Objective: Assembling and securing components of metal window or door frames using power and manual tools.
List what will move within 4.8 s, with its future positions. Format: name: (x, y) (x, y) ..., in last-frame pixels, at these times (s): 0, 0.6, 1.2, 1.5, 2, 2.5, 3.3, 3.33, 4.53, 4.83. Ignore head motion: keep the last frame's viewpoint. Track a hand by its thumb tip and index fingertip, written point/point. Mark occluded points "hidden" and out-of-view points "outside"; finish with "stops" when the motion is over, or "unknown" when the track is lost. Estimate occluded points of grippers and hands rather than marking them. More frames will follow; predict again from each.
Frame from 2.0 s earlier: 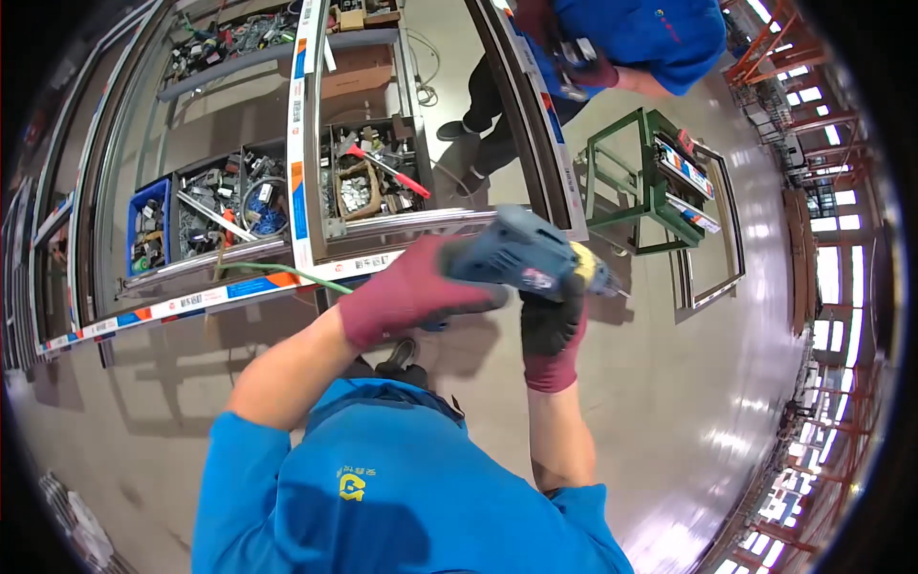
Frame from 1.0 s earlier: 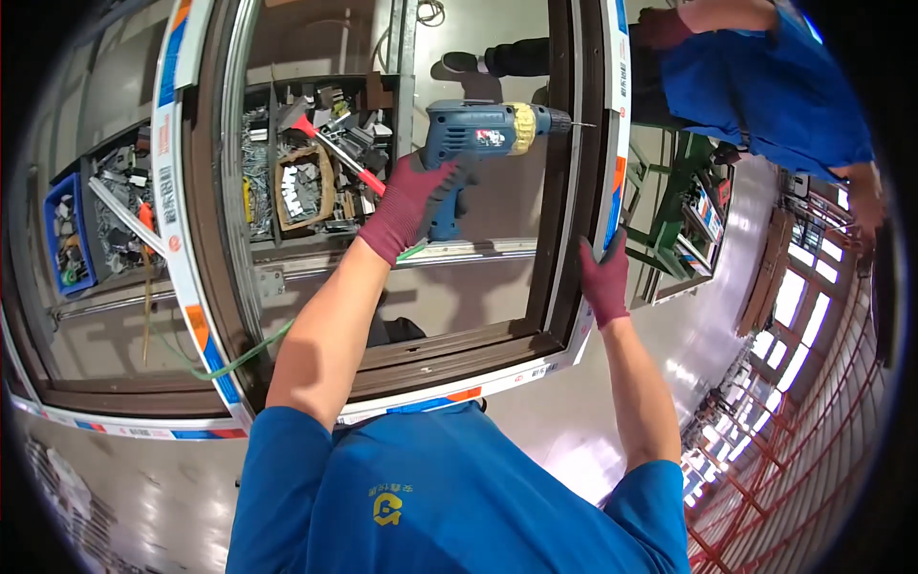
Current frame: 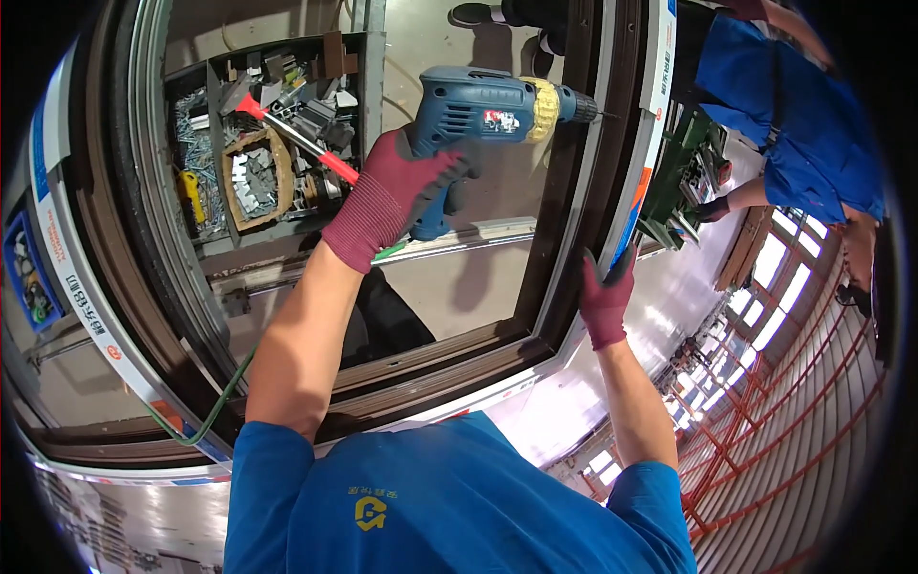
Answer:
blue electric drill with green cord: (479, 112) (489, 107) (500, 110) (498, 111) (500, 110) (521, 113) (517, 104) (517, 104) (535, 99) (537, 101)
left hand: (466, 146)/(466, 146) (482, 150)/(474, 156) (501, 150)/(486, 160) (501, 149)/(490, 156) (493, 144)/(488, 150) (532, 144)/(516, 161) (509, 151)/(488, 146) (507, 147)/(485, 143) (538, 151)/(524, 151) (538, 151)/(518, 143)

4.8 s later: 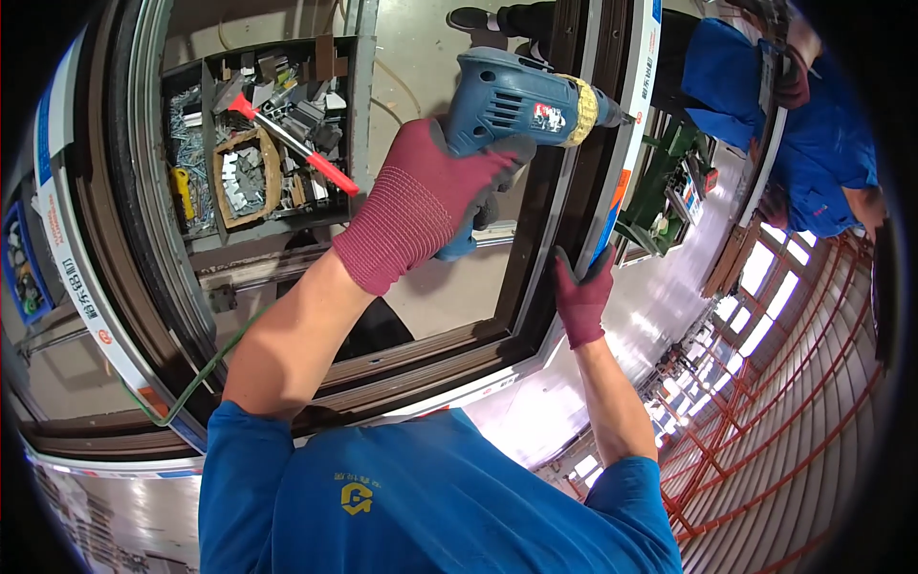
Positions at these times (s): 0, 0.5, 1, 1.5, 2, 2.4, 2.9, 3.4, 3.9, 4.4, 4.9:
blue electric drill with green cord: (516, 106) (521, 106) (539, 116) (431, 164) (343, 157) (283, 109) (268, 102) (269, 84) (247, 94) (243, 92) (223, 103)
left hand: (515, 154)/(497, 146) (500, 152)/(492, 147) (546, 148)/(518, 159) (449, 249)/(404, 183) (138, 282)/(57, 277) (118, 258)/(94, 260) (121, 259)/(96, 265) (124, 258)/(100, 267) (127, 258)/(103, 269) (123, 261)/(99, 268) (124, 266)/(103, 272)
right hand: (558, 255)/(593, 243) (557, 255)/(593, 237) (563, 249)/(595, 233) (505, 288)/(554, 218) (401, 195)/(349, 151) (320, 129)/(300, 118) (314, 116)/(289, 103) (310, 109)/(290, 89) (290, 117)/(271, 82) (286, 105)/(278, 81) (272, 128)/(250, 101)

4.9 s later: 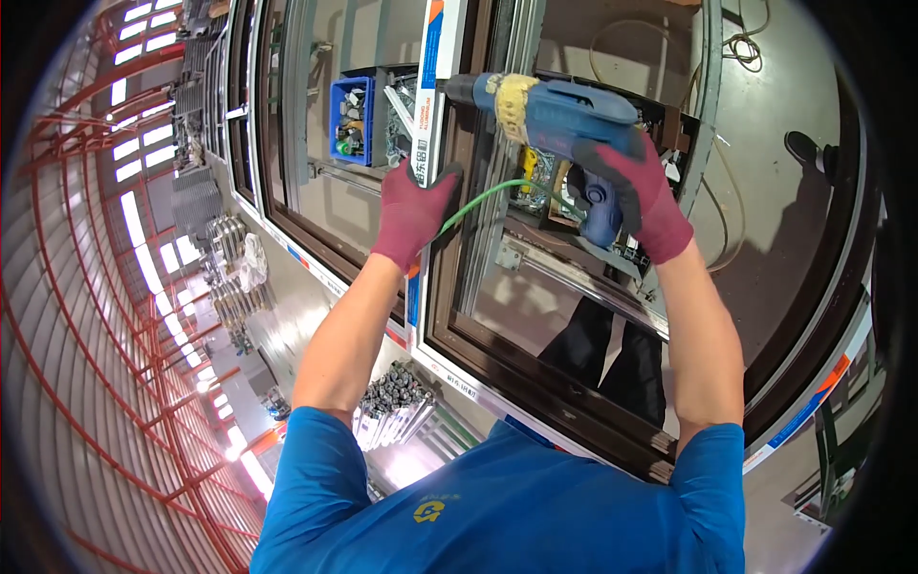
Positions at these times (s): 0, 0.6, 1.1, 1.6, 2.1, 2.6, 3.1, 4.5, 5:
blue electric drill with green cord: (567, 116) (615, 150) (604, 147) (603, 140) (593, 131) (592, 129) (590, 129) (165, 446) (158, 295)
left hand: (452, 176)/(433, 169) (448, 176)/(427, 173) (447, 177)/(427, 177) (449, 178)/(427, 178) (450, 179)/(426, 176) (451, 177)/(426, 175) (450, 175)/(430, 171) (387, 299)/(402, 283) (239, 249)/(252, 243)
right hand: (595, 151)/(588, 126) (635, 184)/(629, 161) (618, 192)/(621, 163) (626, 195)/(622, 165) (613, 160)/(615, 138) (614, 159)/(615, 133) (614, 145)/(608, 135) (173, 488)/(128, 411) (155, 342)/(149, 295)

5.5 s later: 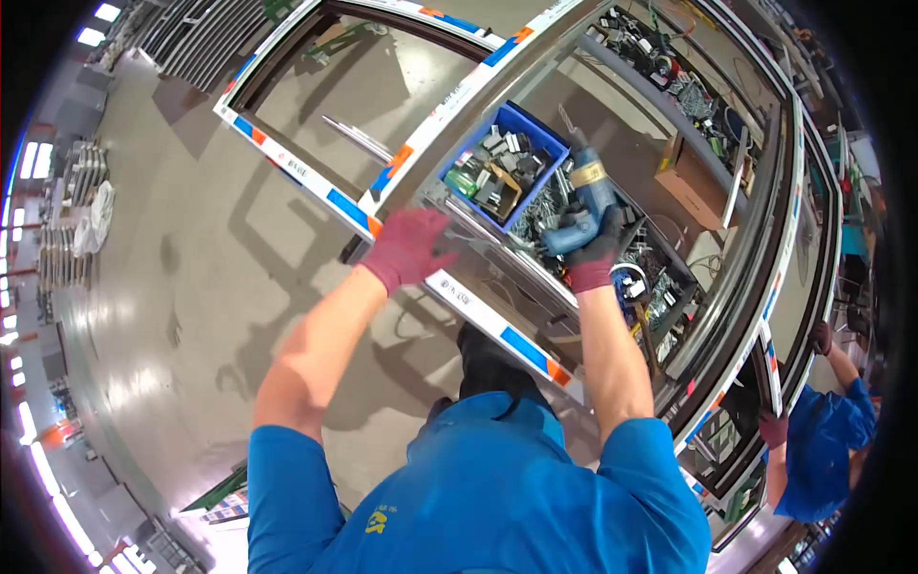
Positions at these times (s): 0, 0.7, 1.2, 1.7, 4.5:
blue electric drill with green cord: (591, 198) (502, 165) (497, 163) (497, 163) hidden
black and silver pneumatic screwdriver: hidden (560, 248) (560, 248) (560, 248) (660, 303)
left hand: (451, 256)/(447, 224) (433, 262)/(437, 251) (424, 261)/(431, 244) (419, 254)/(425, 244) (633, 349)/(627, 326)
right hand: (616, 206)/(580, 189) (502, 189)/(498, 193) (613, 293)/(616, 292) (607, 279)/(609, 286) (681, 377)/(678, 361)

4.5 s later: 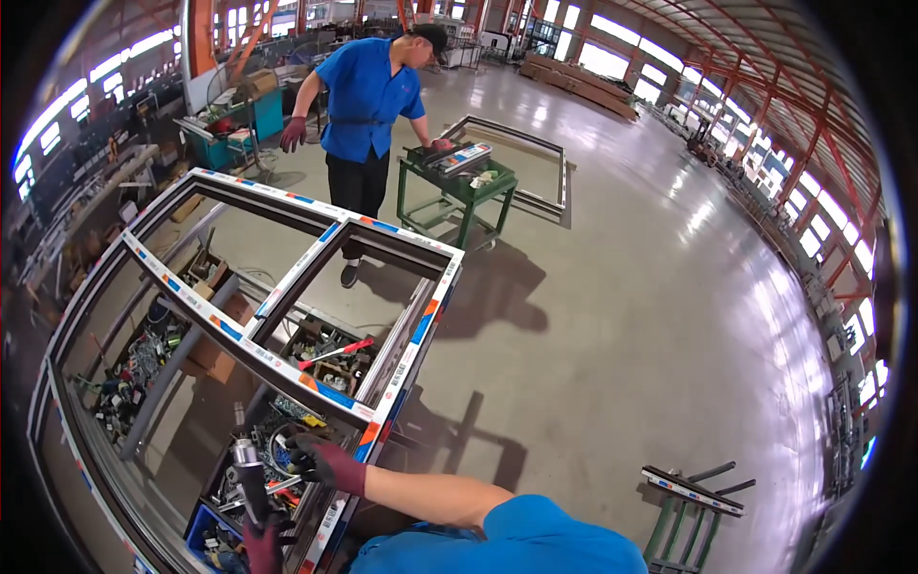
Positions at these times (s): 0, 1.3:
black and silver pneumatic screwdriver: (251, 476) (276, 474)
left hand: (273, 517)/(270, 511) (278, 500)/(280, 488)
right hand: (297, 441)/(286, 447) (304, 397)/(306, 404)

